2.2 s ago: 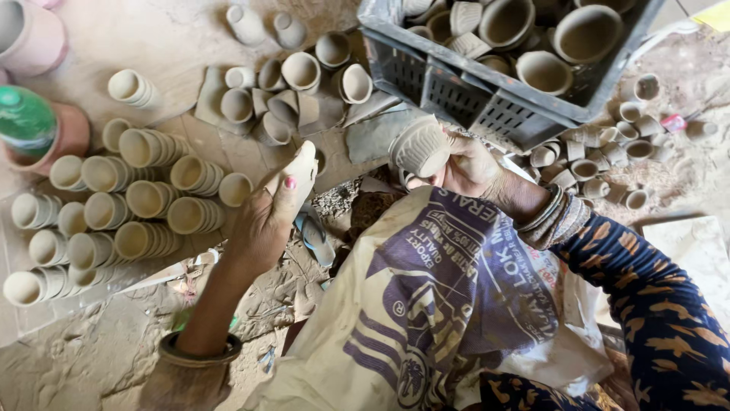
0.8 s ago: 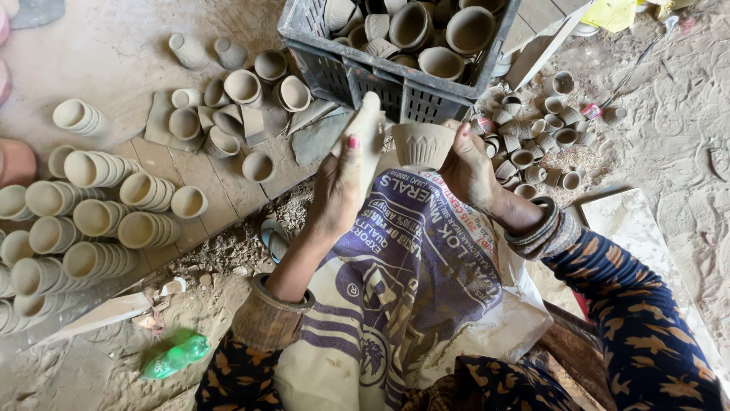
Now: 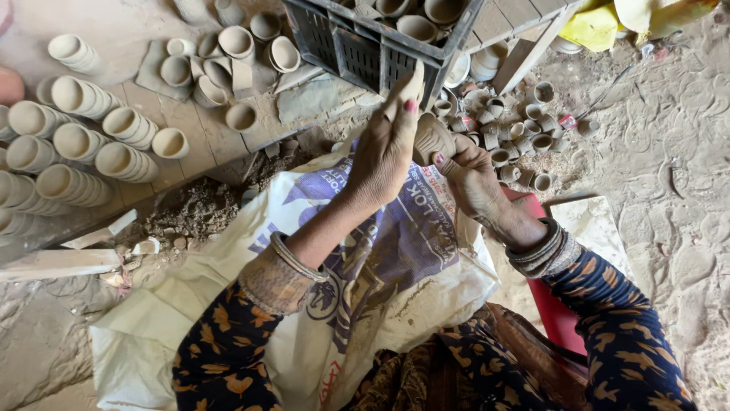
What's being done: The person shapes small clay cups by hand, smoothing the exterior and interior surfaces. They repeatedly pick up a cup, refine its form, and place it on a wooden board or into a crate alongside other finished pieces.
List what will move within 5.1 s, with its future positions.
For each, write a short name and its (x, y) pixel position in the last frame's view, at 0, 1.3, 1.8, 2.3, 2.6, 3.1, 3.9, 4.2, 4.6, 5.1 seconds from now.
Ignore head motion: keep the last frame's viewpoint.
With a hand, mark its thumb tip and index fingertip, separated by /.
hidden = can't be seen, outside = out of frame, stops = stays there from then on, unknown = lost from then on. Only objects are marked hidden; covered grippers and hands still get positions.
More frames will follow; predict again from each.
beige sandpaper sheet: (408, 91) (408, 192) (387, 191) (358, 196) (379, 182) (377, 214) (368, 218) (364, 215) (310, 145) (205, 100)
small ribbed clay cup: (431, 139) (419, 171) (411, 211) (422, 182) (411, 192) (430, 184) (428, 199) (499, 114) hidden hidden
left hand: (407, 103)/(411, 69) (391, 180)/(411, 174) (371, 186)/(381, 164) (333, 199)/(336, 146) (358, 201)/(370, 150) (351, 218)/(363, 160) (339, 234)/(351, 161) (334, 228)/(346, 172) (243, 160)/(281, 96) (162, 121)/(179, 75)
right hand: (437, 159)/(431, 143) (424, 199)/(418, 193) (417, 215)/(415, 203) (450, 193)/(434, 180) (433, 209)/(422, 191) (458, 180)/(437, 168) (451, 214)/(435, 185) (493, 134)/(512, 107) (460, 143)/(474, 115) (420, 127)/(416, 103)

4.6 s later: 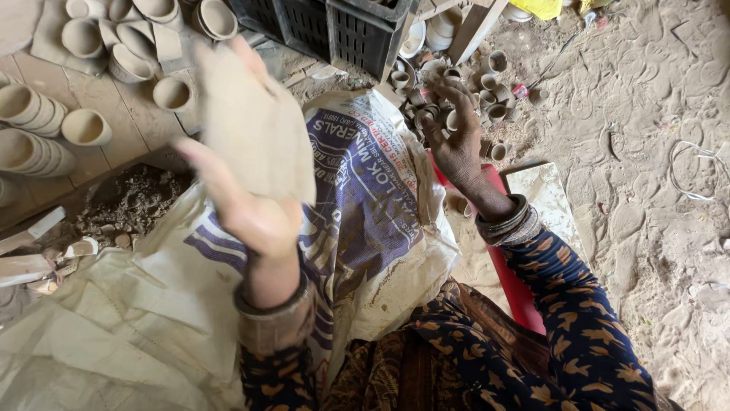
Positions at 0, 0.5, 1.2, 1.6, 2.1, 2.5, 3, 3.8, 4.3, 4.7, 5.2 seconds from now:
beige sandpaper sheet: (255, 128) (123, 78) (113, 164) (140, 145) (171, 128) (166, 138) (138, 144) (123, 124) (175, 132) (191, 126) (194, 122)
small ribbed clay cup: (172, 94) (185, 97) (197, 101) (236, 70) (276, 74) (378, 89) hidden hidden hidden hidden hidden
small ribbed clay cup: (137, 40) (137, 40) (137, 40) (137, 40) (137, 40) (137, 40) (137, 40) (188, 60) (251, 61) (245, 67) (252, 65)
left hand: (174, 149)/(213, 70) (67, 106)/(85, 48) (56, 207)/(61, 163) (84, 181)/(96, 127) (113, 160)/(119, 105) (111, 169)/(119, 114) (84, 178)/(94, 120) (68, 154)/(97, 110) (120, 158)/(133, 109) (138, 151)/(151, 100) (138, 147)/(155, 94)
right hand: (423, 120)/(437, 89) (380, 104)/(375, 77) (226, 122)/(218, 110) (281, 72)/(263, 94) (317, 66)/(286, 89) (401, 115)/(410, 104) (285, 118)/(291, 109) (218, 59)/(219, 54) (280, 88)/(262, 88) (275, 89)/(260, 97) (271, 86)/(265, 88)

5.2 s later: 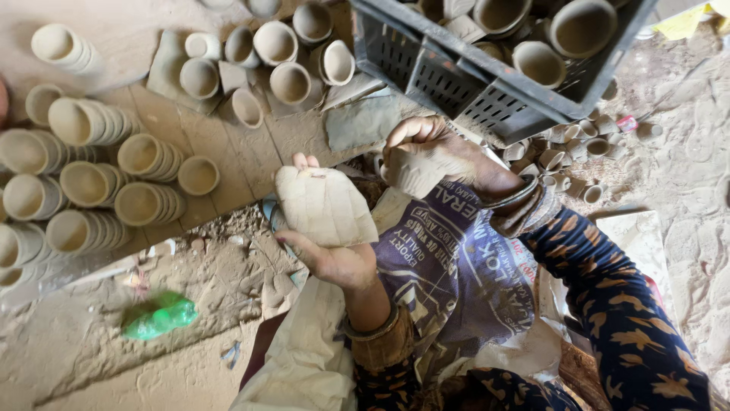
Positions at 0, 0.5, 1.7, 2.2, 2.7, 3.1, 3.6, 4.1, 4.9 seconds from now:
beige sandpaper sheet: (325, 207) (323, 209) (337, 209) (337, 210) (340, 210) (283, 214) (242, 249) (241, 243) (267, 231)
small ribbed clay cup: (415, 169) (501, 200) hidden hidden hidden hidden hidden hidden hidden
small ribbed clay cup: (243, 108) (243, 108) (243, 108) (243, 108) (243, 108) (243, 108) (243, 108) (243, 108) (347, 120)
left hand: (274, 242)/(283, 171) (268, 238)/(286, 165) (279, 236)/(307, 165) (281, 237)/(307, 166) (282, 239)/(313, 169) (223, 258)/(237, 185) (199, 303)/(198, 228) (197, 293)/(202, 223) (218, 277)/(231, 201)
right hand: (396, 155)/(388, 155) (479, 184)/(468, 179) (490, 203)/(503, 194) (485, 202)/(496, 197) (489, 202)/(499, 195) (452, 201)/(439, 185) (306, 141)/(300, 116) (286, 141)/(279, 124) (372, 96)/(375, 115)

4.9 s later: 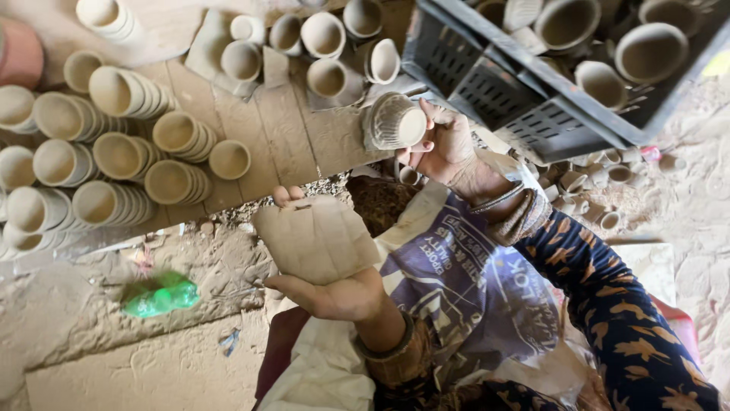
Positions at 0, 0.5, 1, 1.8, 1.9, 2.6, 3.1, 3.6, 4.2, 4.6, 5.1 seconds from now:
beige sandpaper sheet: (315, 240) (406, 223) (437, 240) (577, 276) (572, 302) (626, 360) (596, 381) (568, 400) (587, 410) (517, 295) (550, 328)
small ribbed clay cup: (395, 122) (459, 162) (476, 253) (558, 255) (559, 260) (530, 287) hidden hidden hidden (526, 282) hidden
left hand: (261, 288)/(276, 202) (354, 240)/(383, 170) (389, 240)/(464, 191) (589, 286)/(561, 200) (599, 277)/(562, 199) (626, 357)/(652, 321) (624, 375)/(655, 330) (640, 367)/(657, 333) outside/(679, 384) (532, 235)/(542, 229) (535, 278)/(535, 241)
right hand: (426, 99)/(426, 120) (501, 137)/(485, 159) (485, 289)/(510, 228) (566, 288)/(576, 219) (560, 283)/(568, 230) (538, 295)/(509, 274) (539, 271)/(507, 269) (550, 278)/(522, 268) (536, 274)/(521, 244) (555, 286)/(532, 255) (535, 285)/(538, 252)

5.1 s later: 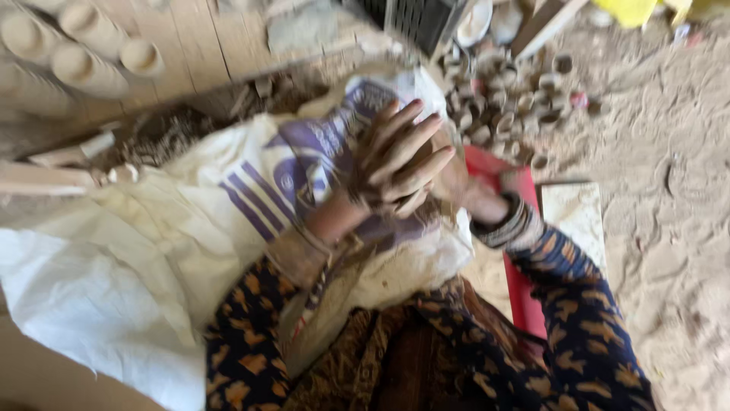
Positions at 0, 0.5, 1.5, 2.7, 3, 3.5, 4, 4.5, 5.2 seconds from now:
beige sandpaper sheet: (399, 168) (407, 168) hidden (374, 201) (374, 203) (374, 207) (393, 198) (363, 148) hidden
small ribbed clay cup: hidden hidden hidden (391, 187) (391, 188) (391, 191) (404, 174) (425, 152) hidden
left hand: (378, 113)/(389, 97) (417, 164)/(418, 120) (438, 233)/(465, 194) (388, 123)/(408, 117) (451, 207)/(464, 172) (391, 126)/(406, 126) (391, 135)/(408, 115) (349, 110)/(370, 105) (407, 174)/(409, 132)
right hand: (412, 165)/(417, 141) (418, 175)/(408, 166) (410, 202)/(401, 163) (392, 179)/(398, 164) (412, 198)/(404, 186) (391, 187)/(395, 159) (398, 173)/(398, 162) (419, 168)/(423, 122) (403, 179)/(395, 168)

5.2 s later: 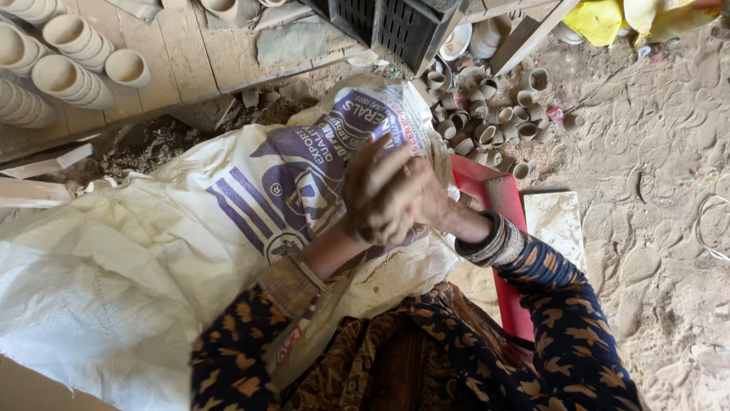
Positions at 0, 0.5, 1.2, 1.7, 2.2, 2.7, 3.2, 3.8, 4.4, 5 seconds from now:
beige sandpaper sheet: hidden hidden (391, 152) (383, 146) (376, 140) (370, 209) (344, 138) hidden hidden hidden
small ribbed clay cup: hidden hidden (401, 130) (395, 155) (389, 178) (386, 186) (427, 145) (409, 154) (397, 145) (403, 146)
left hand: (394, 180)/(395, 137) (417, 161)/(419, 131) (392, 92)/(419, 88) (431, 189)/(446, 176) (379, 139)/(386, 122) (399, 131)/(418, 131) (329, 105)/(334, 94) (429, 170)/(435, 153) (418, 171)/(419, 152) (405, 152)/(413, 150)
right hand: (391, 185)/(383, 173) (403, 170)/(395, 171) (400, 125)/(399, 104) (389, 185)/(378, 181) (386, 181)/(375, 167) (384, 199)/(371, 185) (446, 112)/(409, 147) (421, 128)/(405, 125) (427, 112)/(405, 113) (406, 127)/(398, 121)

